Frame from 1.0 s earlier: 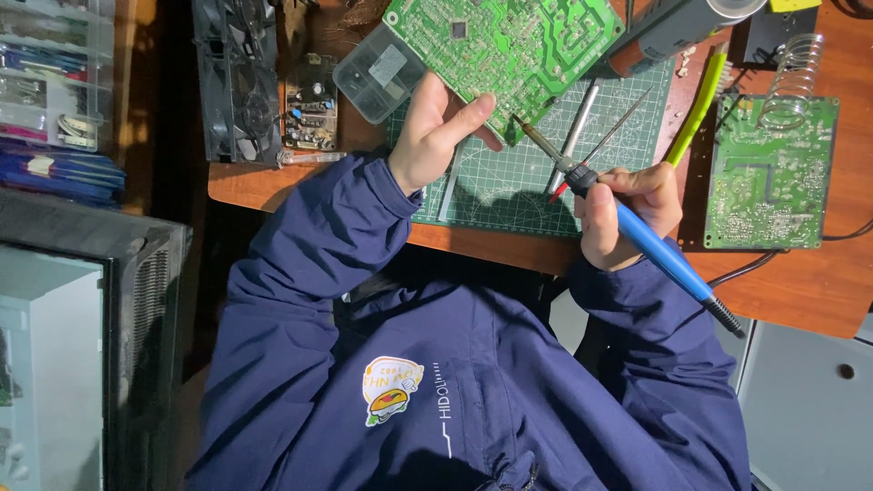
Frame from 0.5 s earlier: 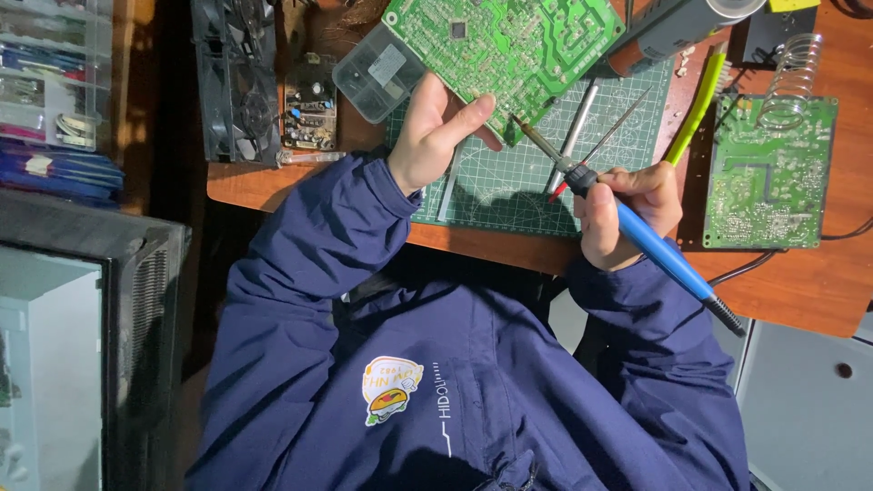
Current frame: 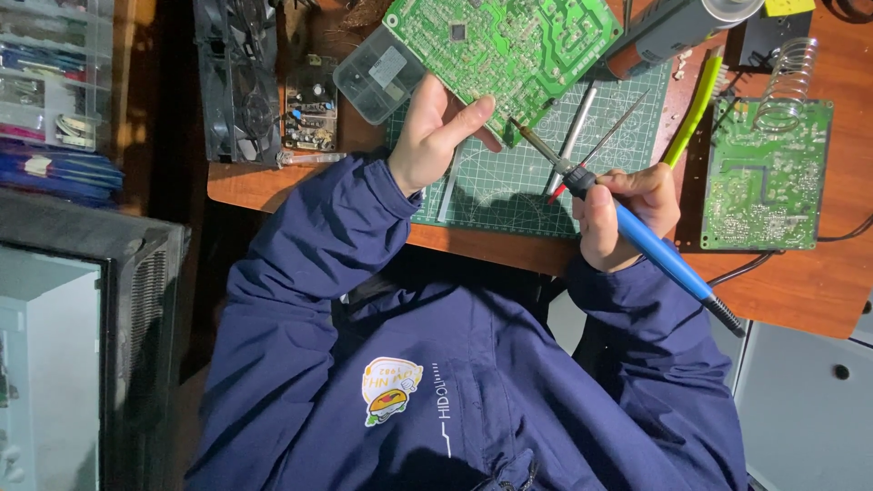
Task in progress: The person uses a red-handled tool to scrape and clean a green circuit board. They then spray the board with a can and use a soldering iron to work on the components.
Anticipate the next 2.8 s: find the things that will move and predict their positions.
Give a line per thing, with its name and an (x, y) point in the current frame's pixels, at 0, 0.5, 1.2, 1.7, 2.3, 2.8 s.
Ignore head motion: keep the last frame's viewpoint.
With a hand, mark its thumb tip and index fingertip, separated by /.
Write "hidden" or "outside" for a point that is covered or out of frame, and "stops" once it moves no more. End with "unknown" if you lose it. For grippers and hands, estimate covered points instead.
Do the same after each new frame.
left hand: (486, 101)/(447, 111) (490, 104)/(460, 108) (487, 102)/(463, 104) (486, 104)/(436, 114) (485, 105)/(441, 118) (486, 106)/(443, 115)

